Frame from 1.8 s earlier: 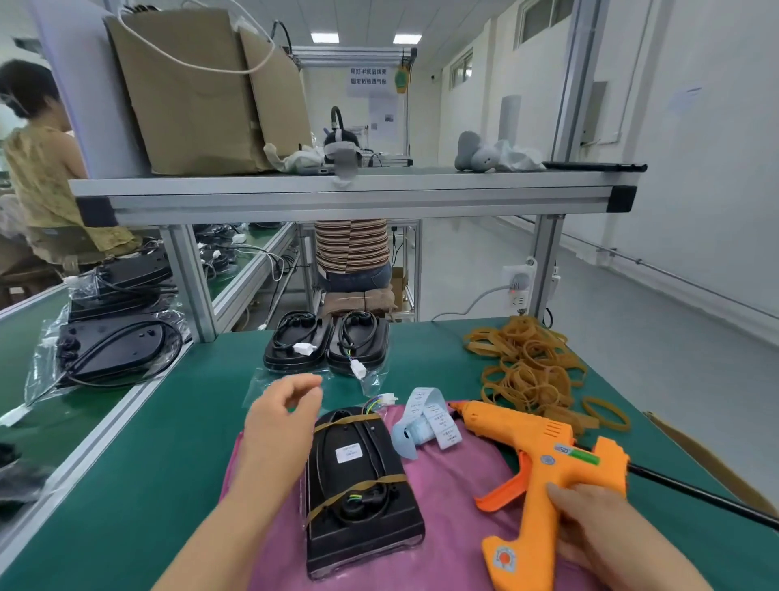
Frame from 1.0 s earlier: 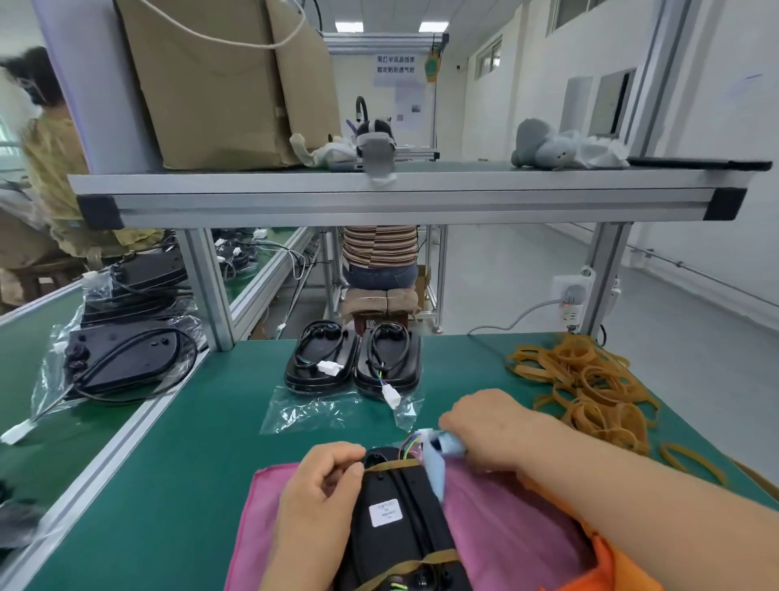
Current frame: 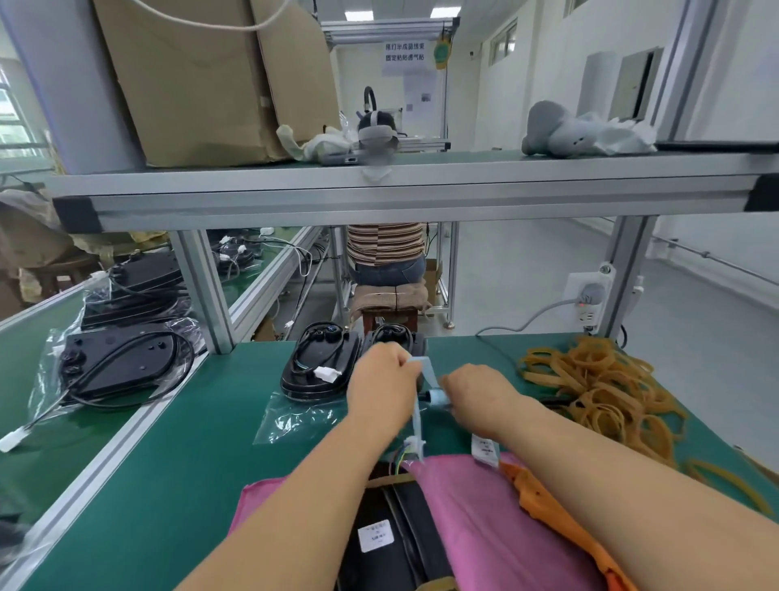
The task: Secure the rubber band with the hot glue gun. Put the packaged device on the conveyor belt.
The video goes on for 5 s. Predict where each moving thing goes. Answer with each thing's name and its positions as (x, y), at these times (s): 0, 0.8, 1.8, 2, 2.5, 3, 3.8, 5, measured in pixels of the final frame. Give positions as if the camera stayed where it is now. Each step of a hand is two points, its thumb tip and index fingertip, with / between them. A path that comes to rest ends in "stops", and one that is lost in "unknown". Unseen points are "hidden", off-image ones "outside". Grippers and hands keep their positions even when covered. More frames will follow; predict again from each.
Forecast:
light blue label strip roll: (436, 395) (442, 413) stops
black device with two rubber bands: (389, 546) (388, 574) outside outside outside hidden hidden hidden
left hand: (410, 365)/(409, 379) (333, 524)/(328, 541) outside outside outside outside (272, 323)/(273, 366) (300, 363)/(300, 369)
right hand: (457, 396)/(452, 395) (391, 507)/(406, 501) outside outside outside outside (342, 330)/(337, 368) (307, 350)/(314, 370)

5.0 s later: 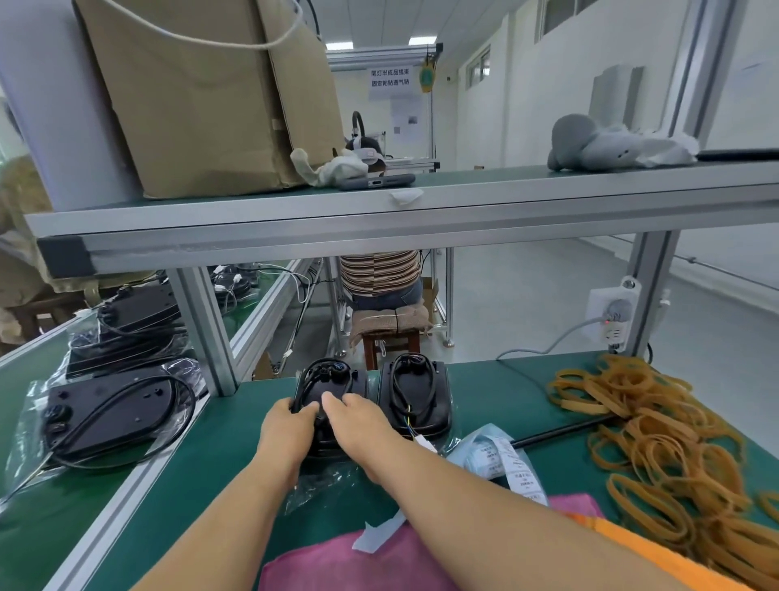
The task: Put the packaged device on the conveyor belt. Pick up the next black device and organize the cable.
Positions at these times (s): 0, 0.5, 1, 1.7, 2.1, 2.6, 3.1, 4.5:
black device with cable and white plug: (326, 402) (295, 416) (390, 584) outside outside outside outside outside
left hand: (316, 404)/(316, 410) (273, 427)/(271, 405) outside/(332, 551) outside outside outside outside (367, 575)/(387, 574)
right hand: (326, 391)/(333, 411) (316, 404)/(299, 440) (426, 522)/(400, 506) outside/(482, 586) outside (442, 589)/outside outside outside/(438, 575)

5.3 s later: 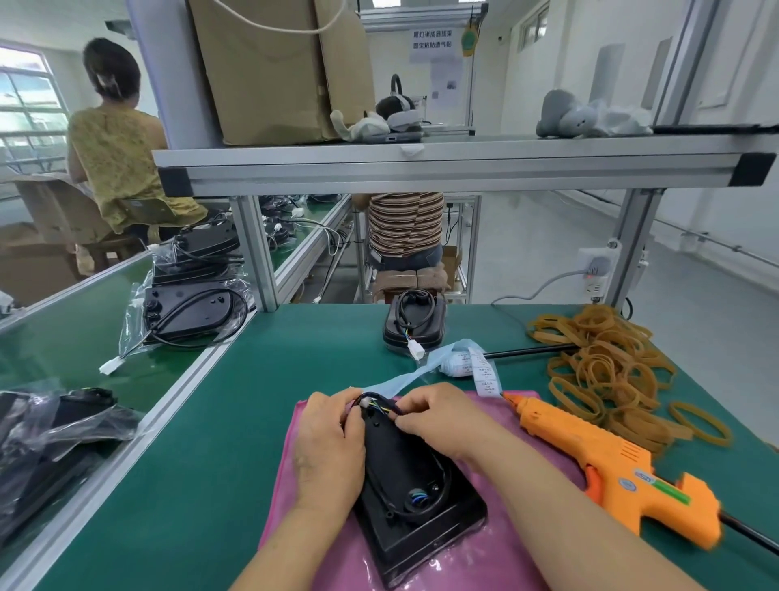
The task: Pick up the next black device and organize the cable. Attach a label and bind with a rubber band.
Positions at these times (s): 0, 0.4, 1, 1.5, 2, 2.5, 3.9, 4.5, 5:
left hand: (354, 404)/(366, 392) (358, 403)/(370, 391) (359, 402)/(363, 409) (371, 397)/(372, 406) (367, 394)/(376, 391) (396, 373)/(413, 374) (440, 375)/(410, 384) (454, 351)/(450, 347) (448, 329)/(452, 327)
right hand: (395, 422)/(392, 427) (404, 412)/(404, 412) (414, 413)/(401, 414) (465, 375)/(458, 383) (503, 369)/(494, 366) (470, 363)/(475, 332) (473, 330)/(460, 324) (456, 359)/(438, 336) (451, 342)/(451, 340)

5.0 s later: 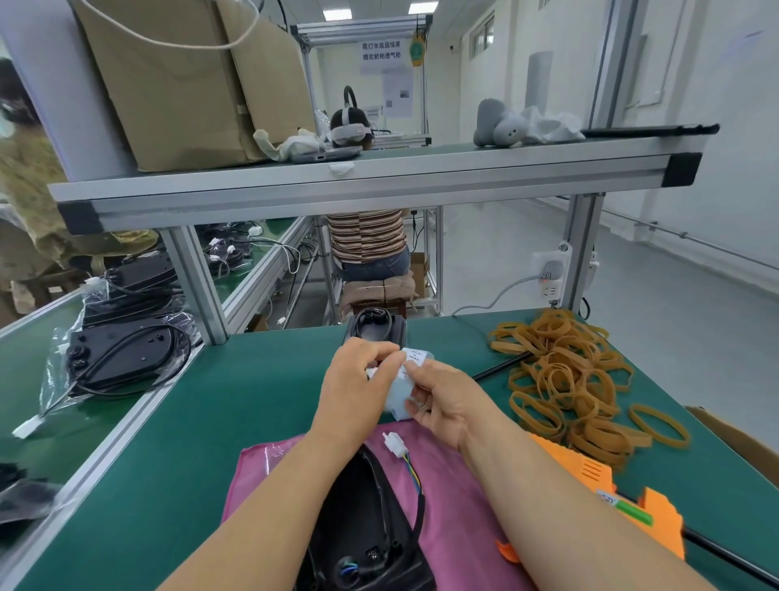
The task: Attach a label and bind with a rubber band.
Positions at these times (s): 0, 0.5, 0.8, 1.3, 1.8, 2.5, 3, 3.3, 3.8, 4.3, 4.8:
light blue label strip roll: (402, 381) (407, 386) (408, 381) (409, 391) (403, 407) stops
black device with cable and white plug: (362, 530) (362, 530) (362, 530) (362, 530) (357, 537) (355, 540) (350, 553) (352, 551) (353, 553) (354, 554) (374, 561)
left hand: (397, 356)/(401, 353) (403, 369)/(404, 362) (399, 377)/(399, 381) (328, 455)/(317, 426) (320, 473)/(319, 439) (338, 482)/(338, 451) (302, 471)/(317, 451) (285, 483)/(304, 451) (284, 483)/(305, 452) (302, 481)/(310, 452) (358, 504)/(380, 482)
right hand: (403, 368)/(403, 366) (412, 364)/(404, 367) (413, 365)/(406, 371) (381, 410)/(377, 380) (358, 443)/(343, 438) (354, 452)/(348, 436) outside/(379, 504) outside/(371, 500) (384, 565)/(392, 537) (413, 561)/(408, 551) (422, 522)/(402, 510)

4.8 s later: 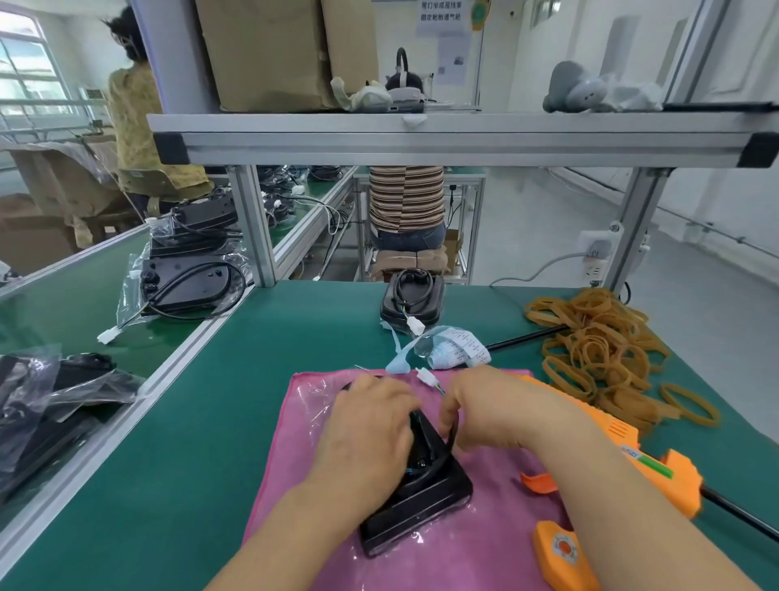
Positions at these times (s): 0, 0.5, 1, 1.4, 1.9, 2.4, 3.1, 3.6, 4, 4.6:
black device with cable and white plug: (414, 469) (410, 465) (412, 466) (412, 468) (401, 458) (398, 450) (400, 453) (400, 453) (394, 449) (402, 443)
tan rubber band: hidden hidden hidden hidden hidden hidden (492, 341) (387, 393) (292, 382) hidden
left hand: (403, 422)/(421, 410) (419, 417)/(416, 446) (418, 415)/(415, 439) (407, 416)/(419, 385) (338, 392)/(351, 373) (350, 366)/(358, 358) (364, 333)/(379, 320) (349, 342)/(381, 372) (292, 400)/(329, 371) (310, 370)/(316, 370)
right hand: (455, 448)/(438, 437) (437, 443)/(423, 427) (420, 445)/(412, 424) (425, 425)/(402, 406) (387, 395)/(408, 400) (472, 354)/(475, 367) (483, 329)/(485, 340) (363, 354)/(359, 347) (363, 393)/(399, 399) (398, 394)/(392, 369)

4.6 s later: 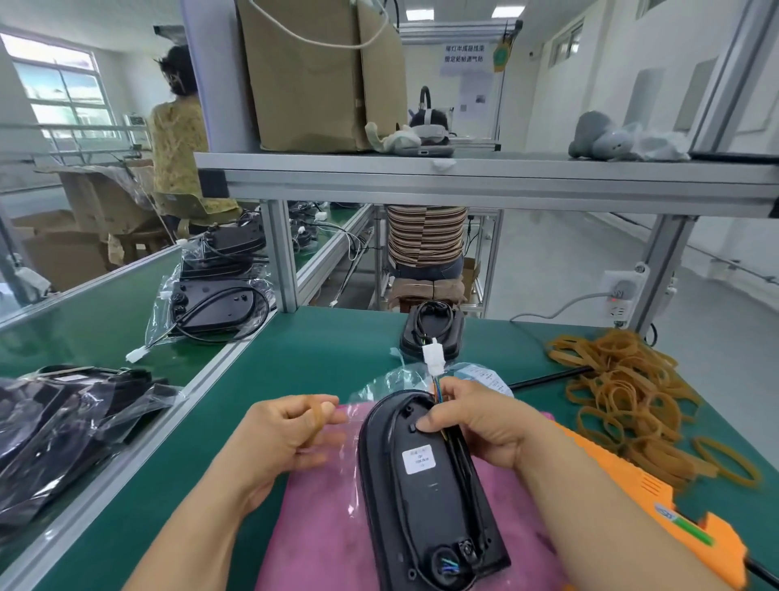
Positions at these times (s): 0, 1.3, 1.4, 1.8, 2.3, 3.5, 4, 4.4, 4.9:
black device with cable and white plug: (426, 490) (440, 465) (439, 467) (441, 474) (455, 464) (460, 461) (450, 466) (429, 436) (421, 419)
tan rubber band: hidden (401, 371) (398, 364) (396, 359) (466, 349) (475, 422) (457, 435) (412, 391) (420, 361)
left hand: (333, 404)/(338, 404) (434, 412)/(412, 326) (425, 417)/(414, 331) (426, 424)/(434, 334) (445, 434)/(447, 352) (442, 433)/(455, 357) (425, 438)/(398, 343) (377, 403)/(375, 357) (329, 350)/(371, 370)
right hand: (421, 435)/(414, 408) (423, 367)/(434, 366) (405, 383)/(428, 376) (405, 363)/(408, 355) (514, 341)/(496, 327) (513, 322)/(491, 346) (472, 511)/(435, 462) (425, 447)/(424, 423) (443, 428)/(417, 405)

